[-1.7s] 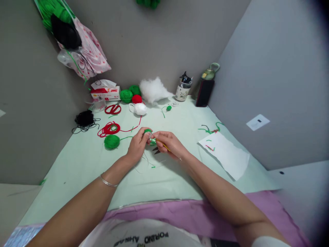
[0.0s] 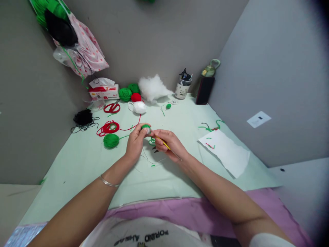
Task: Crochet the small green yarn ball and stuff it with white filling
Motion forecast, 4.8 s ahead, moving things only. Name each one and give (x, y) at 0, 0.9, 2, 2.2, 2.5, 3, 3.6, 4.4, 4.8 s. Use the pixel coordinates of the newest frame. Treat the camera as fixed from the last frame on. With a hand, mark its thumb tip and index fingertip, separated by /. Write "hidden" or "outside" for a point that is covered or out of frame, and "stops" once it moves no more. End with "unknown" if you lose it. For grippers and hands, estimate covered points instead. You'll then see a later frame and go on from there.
yellow-handled crochet hook: (166, 145) hidden (162, 133) (163, 133) (160, 134) (164, 139) (168, 145) hidden hidden
left hand: (149, 128)/(150, 128) (146, 128)/(148, 126) (155, 131)/(153, 129) (155, 130)/(156, 130) (153, 129)/(154, 129) (151, 130)/(150, 130) (152, 132)/(152, 133) (153, 132)/(153, 137) (152, 132)/(154, 135)
right hand: (154, 132)/(152, 136) (148, 140)/(149, 141) (153, 133)/(156, 135) (155, 133)/(156, 135) (154, 135)/(152, 136) (155, 134)/(149, 139) (156, 135)/(151, 141) (153, 137)/(157, 144) (153, 141)/(152, 146)

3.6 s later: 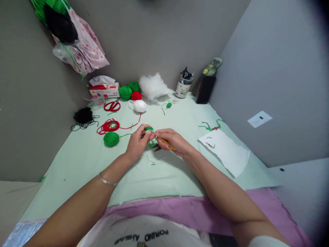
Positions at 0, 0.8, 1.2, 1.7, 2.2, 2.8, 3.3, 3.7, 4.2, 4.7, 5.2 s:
yellow-handled crochet hook: (168, 144) hidden hidden (162, 167) (161, 132) (164, 131) (167, 147) (167, 144) stops
right hand: (156, 134)/(151, 140) (153, 136)/(157, 143) (153, 139)/(152, 144) (143, 162)/(140, 171) (150, 132)/(158, 134) (154, 129)/(160, 132) (155, 133)/(152, 141) (155, 134)/(154, 142) (156, 133)/(156, 139) (154, 139)/(156, 148) (154, 137)/(153, 144)

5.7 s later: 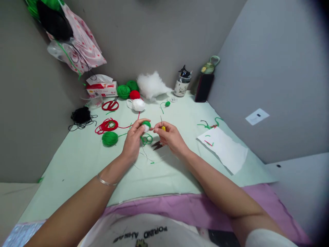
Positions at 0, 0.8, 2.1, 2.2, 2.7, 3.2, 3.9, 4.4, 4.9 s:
small green crocheted ball with white filling: (147, 126) (151, 127) (149, 129) (149, 129) (148, 130) (149, 128) (139, 121) (126, 119) (147, 126)
yellow-handled crochet hook: (164, 128) (162, 130) (162, 142) (163, 141) (161, 142) (160, 144) hidden hidden hidden
left hand: (147, 126)/(150, 122) (151, 127)/(150, 123) (153, 129)/(146, 127) (154, 129)/(146, 128) (150, 130)/(145, 129) (150, 128)/(148, 125) (140, 120)/(138, 117) (121, 114)/(125, 112) (148, 126)/(147, 122)
right hand: (154, 128)/(156, 129) (152, 126)/(155, 136) (151, 133)/(153, 142) (152, 133)/(153, 142) (149, 136)/(151, 143) (149, 132)/(149, 142) (164, 123)/(159, 123) (160, 143)/(156, 143) (154, 129)/(152, 124)

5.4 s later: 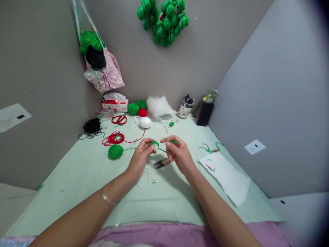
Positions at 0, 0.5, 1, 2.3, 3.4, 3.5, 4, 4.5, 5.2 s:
left hand: (156, 144)/(155, 142) (158, 146)/(159, 143) (157, 147)/(157, 146) (161, 148)/(157, 147) (161, 147)/(156, 149) stops
right hand: (165, 142)/(167, 144) (157, 147)/(160, 155) (156, 153)/(158, 159) (158, 149)/(163, 155) (159, 149)/(163, 156) (160, 149)/(164, 155) (156, 156)/(160, 159) (159, 149)/(163, 156) (159, 150)/(164, 156)

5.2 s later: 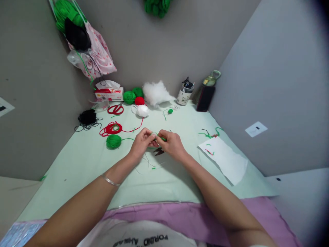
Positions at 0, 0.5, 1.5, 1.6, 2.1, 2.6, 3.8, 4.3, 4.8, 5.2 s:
small green crocheted ball with white filling: (155, 136) (156, 135) (152, 135) (153, 136) (156, 134) (154, 137) (152, 134) (141, 126) (143, 128) (148, 132)
yellow-handled crochet hook: (178, 141) (178, 141) (178, 141) (178, 141) (178, 141) (178, 141) (178, 141) (177, 140) (177, 138) (169, 149)
left hand: (159, 134)/(153, 137) (159, 135)/(154, 135) (158, 134)/(151, 135) (157, 133)/(152, 135) (159, 133)/(153, 134) (154, 132)/(154, 130) (156, 133)/(150, 131) (145, 125)/(139, 124) (147, 128)/(145, 124) (151, 131)/(149, 128)
right hand: (157, 137)/(162, 143) (158, 137)/(162, 142) (157, 140)/(155, 144) (155, 141)/(153, 144) (157, 135)/(160, 141) (155, 142)/(153, 143) (155, 139)/(153, 141) (155, 138)/(151, 134) (177, 137)/(172, 135) (159, 139)/(154, 140)

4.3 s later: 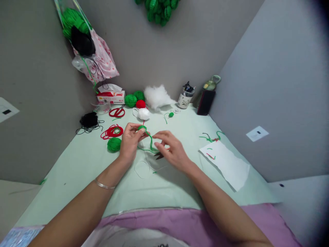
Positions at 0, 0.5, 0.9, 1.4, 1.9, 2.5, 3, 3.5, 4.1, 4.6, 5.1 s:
small green crocheted ball with white filling: (142, 129) (144, 131) (149, 135) (151, 137) (153, 137) (151, 134) (151, 135) (152, 137) (155, 139) (152, 137) (154, 135)
yellow-handled crochet hook: (179, 143) (178, 142) (170, 153) (169, 154) (174, 151) (169, 152) (170, 155) (168, 153) (170, 154) (171, 155) (172, 138)
left hand: (147, 128)/(141, 127) (148, 131)/(146, 127) (153, 134)/(150, 131) (154, 137)/(152, 133) (156, 138)/(154, 135) (152, 137)/(153, 133) (154, 136)/(155, 131) (154, 138)/(151, 135) (157, 139)/(156, 138) (154, 138)/(156, 133) (156, 136)/(154, 129)
right hand: (156, 142)/(152, 137) (178, 140)/(173, 138) (161, 143)/(155, 143) (155, 141)/(153, 146) (159, 139)/(157, 144) (155, 142)/(152, 147) (156, 142)/(154, 147) (156, 142)/(154, 146) (155, 145)/(158, 149) (153, 146)/(149, 153) (160, 136)/(161, 132)

